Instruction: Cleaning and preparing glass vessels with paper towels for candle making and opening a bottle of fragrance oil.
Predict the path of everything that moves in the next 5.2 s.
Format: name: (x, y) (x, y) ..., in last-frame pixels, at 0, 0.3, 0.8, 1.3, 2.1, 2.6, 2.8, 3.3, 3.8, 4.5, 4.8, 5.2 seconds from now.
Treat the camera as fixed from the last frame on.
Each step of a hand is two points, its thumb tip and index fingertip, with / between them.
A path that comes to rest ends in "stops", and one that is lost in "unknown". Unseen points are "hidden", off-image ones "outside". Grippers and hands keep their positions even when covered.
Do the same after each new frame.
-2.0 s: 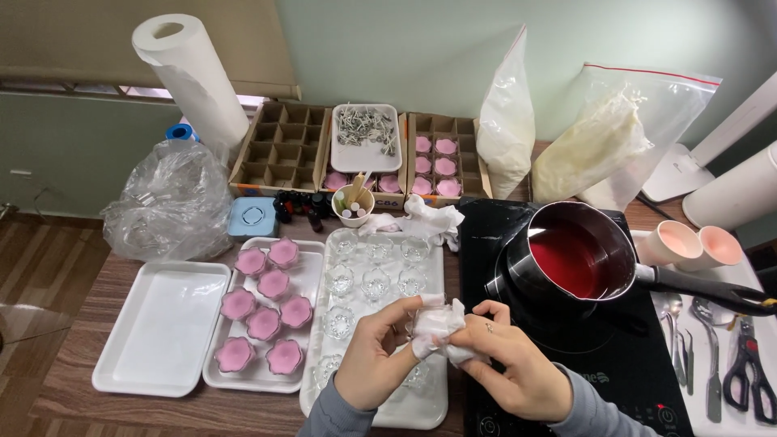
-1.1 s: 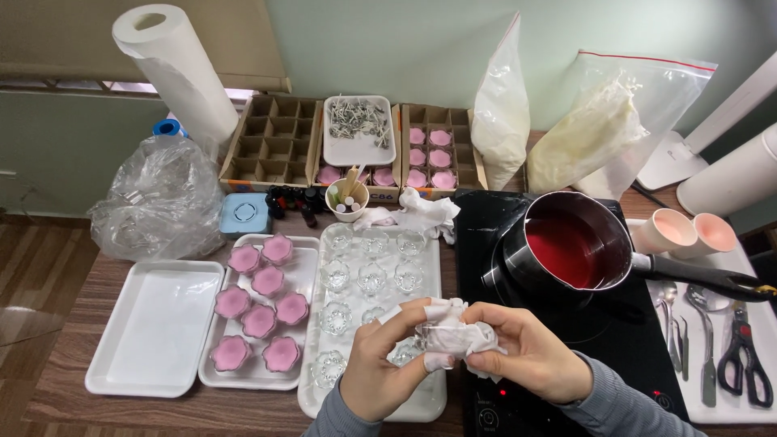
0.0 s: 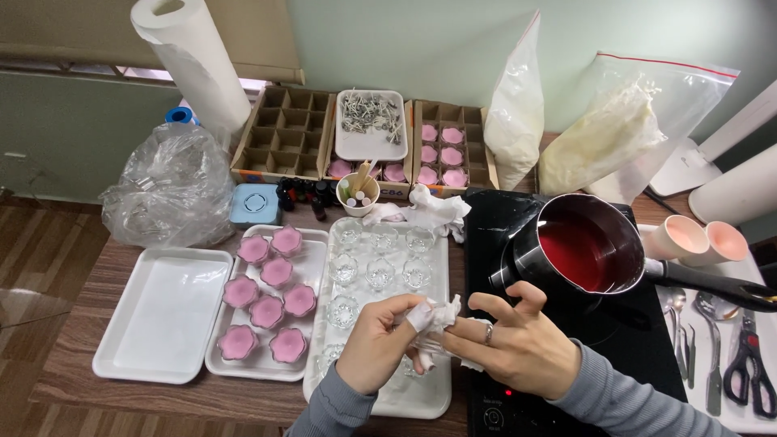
clear flower-shaped glass candle holder: (430, 333) (433, 331) (429, 325) (429, 317) (432, 312) (435, 308) (437, 307) (442, 301) (444, 302) (446, 306) stops
crumpled white paper towel: (447, 323) (449, 330) (456, 325) (451, 335) (463, 335) (462, 331) (466, 332) (466, 329) (469, 330) (477, 326) (473, 337) (475, 332)
left hand: (427, 309)/(444, 315) (431, 306)/(450, 316) (419, 292)/(439, 321) (423, 300)/(432, 303) (442, 334)/(435, 290) (433, 331)/(428, 291) (436, 332)/(432, 290) (426, 327)/(426, 300) (425, 330)/(428, 306) (434, 334)/(419, 286) (439, 331)/(435, 284) (444, 335)/(438, 285)
right hand: (466, 346)/(443, 339) (464, 349)/(441, 338) (458, 336)/(424, 325) (452, 349)/(434, 314) (452, 348)/(432, 313) (452, 340)/(436, 316) (454, 339)/(452, 316) (458, 328)/(453, 299) (459, 335)/(462, 300) (460, 341)/(470, 306) (460, 345)/(458, 303) (460, 339)/(473, 305)

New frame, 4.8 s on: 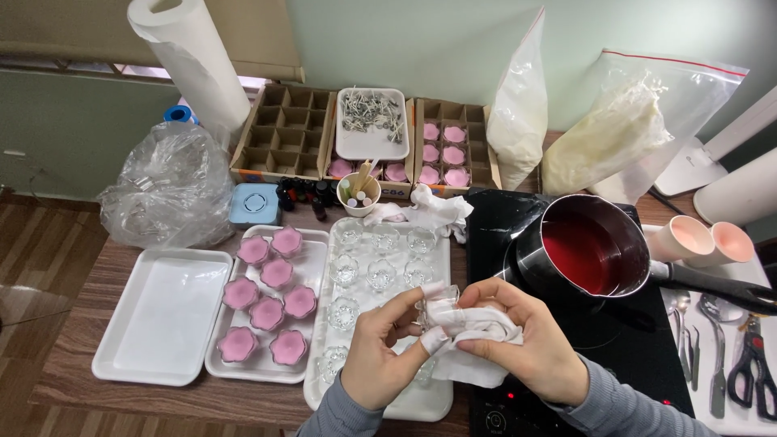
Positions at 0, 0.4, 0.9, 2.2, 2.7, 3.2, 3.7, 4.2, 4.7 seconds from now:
clear flower-shaped glass candle holder: (442, 311) (444, 313) (443, 312) (440, 306) (436, 306) (424, 322) (426, 312) (419, 313) (413, 320)
crumpled white paper towel: (477, 341) (478, 336) (477, 338) (484, 338) (469, 324) (461, 329) (472, 330) (462, 318) (459, 336)
left hand: (442, 335)/(438, 286) (447, 339)/(441, 288) (444, 334)/(439, 289) (431, 330)/(425, 294) (431, 331)/(426, 285) (405, 308)/(436, 310) (406, 304)/(427, 298) (421, 323)/(426, 296) (415, 334)/(410, 305)
right hand: (463, 349)/(461, 306) (463, 343)/(477, 308) (463, 344)/(477, 308) (471, 327)/(466, 288) (460, 331)/(472, 297) (461, 338)/(440, 328) (463, 343)/(444, 312) (460, 328)/(453, 300) (452, 355)/(440, 317)

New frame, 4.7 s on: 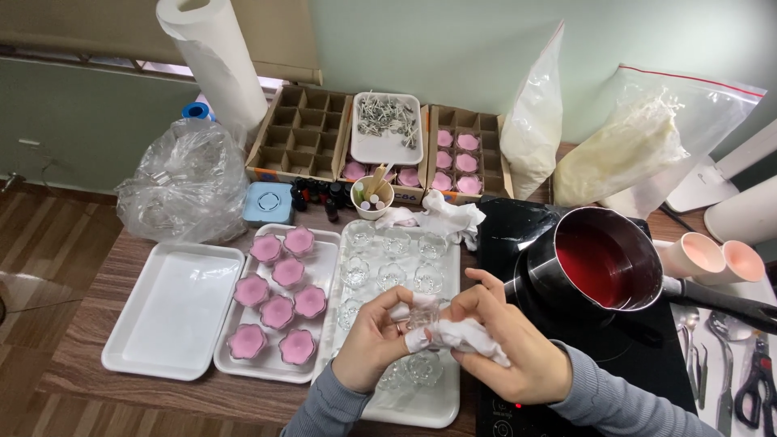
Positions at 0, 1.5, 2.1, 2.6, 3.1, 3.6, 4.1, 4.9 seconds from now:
clear flower-shaped glass candle holder: (425, 320) (384, 274) (346, 261) (321, 250) (323, 252) (322, 254) (329, 254) (341, 254)
crumpled white paper towel: (470, 337) (466, 209) (467, 209) (438, 213) stops
left hand: (426, 335)/(421, 306) (393, 296)/(366, 253) (353, 283)/(322, 243) (324, 269)/(294, 227) (314, 284)/(288, 240) (318, 285)/(291, 240) (342, 279)/(321, 236) (528, 365)/(525, 311)
right hand: (463, 356)/(452, 318) (416, 203)/(415, 192) (413, 204)/(413, 200) (316, 271)/(313, 234) (315, 268)/(319, 234) (315, 270)/(320, 234) (341, 259)/(335, 242) (622, 338)/(622, 311)

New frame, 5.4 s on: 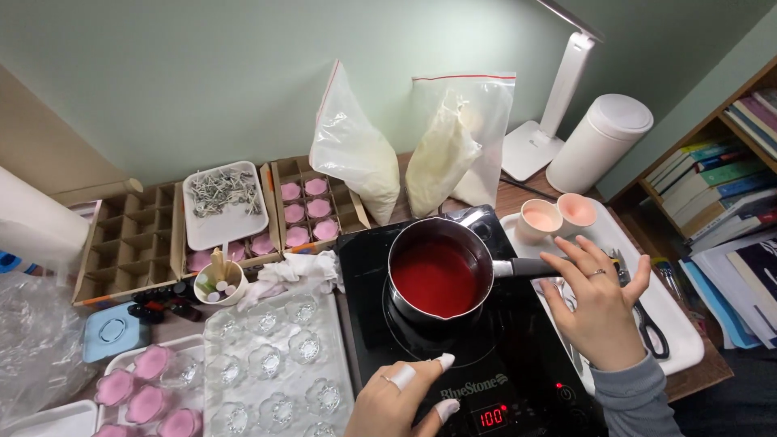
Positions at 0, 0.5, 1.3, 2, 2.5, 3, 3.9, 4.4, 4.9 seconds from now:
black-handled saucepan of red wax: (441, 272) (443, 271) (455, 284) (450, 286) (455, 285) (448, 290) (454, 291) (457, 276) (457, 276)
left hand: (453, 409)/(445, 361) (438, 404)/(429, 361) (467, 433)/(478, 387) (390, 428)/(394, 389) (346, 399)/(353, 337) (308, 331)/(323, 292) (326, 279)/(344, 249) (311, 391)/(317, 353) (191, 402)/(180, 364)
right hand: (544, 284)/(543, 258) (553, 308)/(551, 287) (489, 404)/(496, 385) (418, 423)/(415, 384) (412, 432)/(406, 389) (408, 432)/(402, 395) (406, 433)/(399, 397) outside/(371, 432) (198, 368)/(191, 353)

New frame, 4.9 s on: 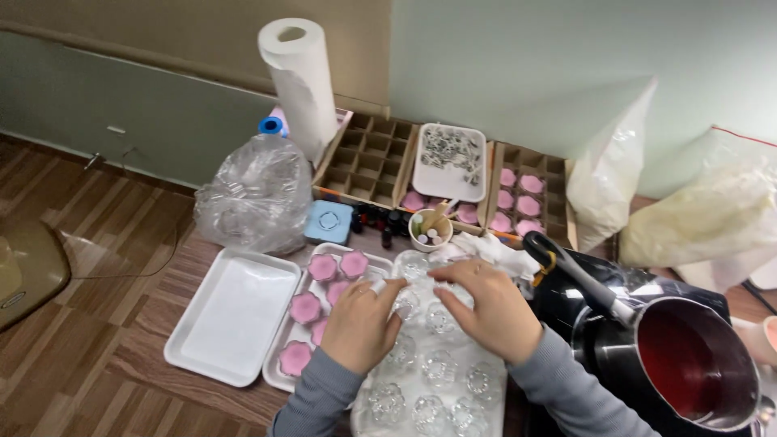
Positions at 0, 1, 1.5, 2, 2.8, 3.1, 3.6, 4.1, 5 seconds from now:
small red bottle with black cap: hidden (378, 216) (436, 284) (586, 384) (612, 426) (588, 402) (556, 423) (577, 400) (538, 404)
left hand: (397, 316)/(404, 281) (362, 236)/(355, 214) (435, 307)/(421, 279) (557, 397)/(558, 379) outside outside/(599, 436) (536, 427)/(518, 397) (551, 419)/(545, 397) (575, 433)/(556, 395)
right hand: (436, 297)/(432, 280) (385, 209)/(392, 200) (460, 275)/(449, 241) (582, 405)/(583, 348) outside/(598, 373) (630, 410)/(543, 400) outside/(586, 389) (612, 407)/(538, 382) (547, 422)/(538, 402)

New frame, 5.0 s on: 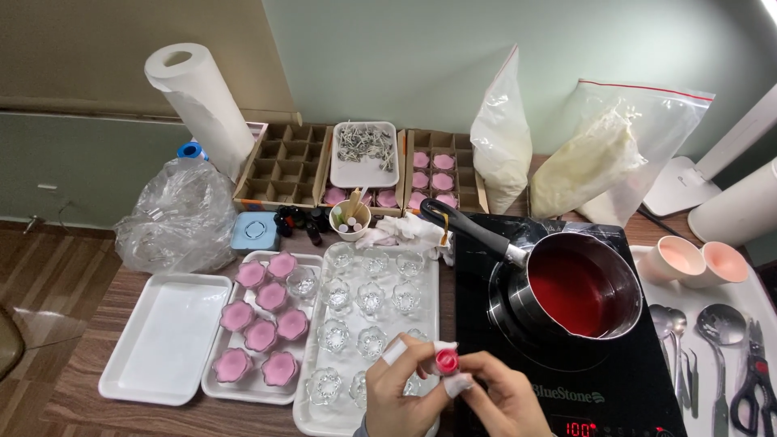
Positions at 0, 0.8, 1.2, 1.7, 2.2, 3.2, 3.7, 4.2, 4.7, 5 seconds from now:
small red bottle with black cap: (447, 362) (460, 365) (480, 361) (534, 331) (566, 303) (551, 297) (546, 313) (550, 315) (557, 305) (554, 307)
left hand: (466, 378)/(447, 347) (478, 378)/(463, 359) (475, 375)/(468, 343) (494, 376)/(484, 333) (520, 347)/(510, 308) (523, 334)/(506, 279) (515, 335)/(502, 282) (517, 344)/(506, 288) (516, 344)/(504, 291) (516, 345)/(503, 294)
right hand: (465, 378)/(459, 362) (481, 367)/(480, 341) (491, 377)/(499, 356) (543, 353)/(547, 328) (570, 314)/(578, 290) (552, 313)/(561, 287) (547, 320)/(556, 291) (547, 318)/(555, 294) (544, 316)/(556, 290) (539, 319)/(549, 293)

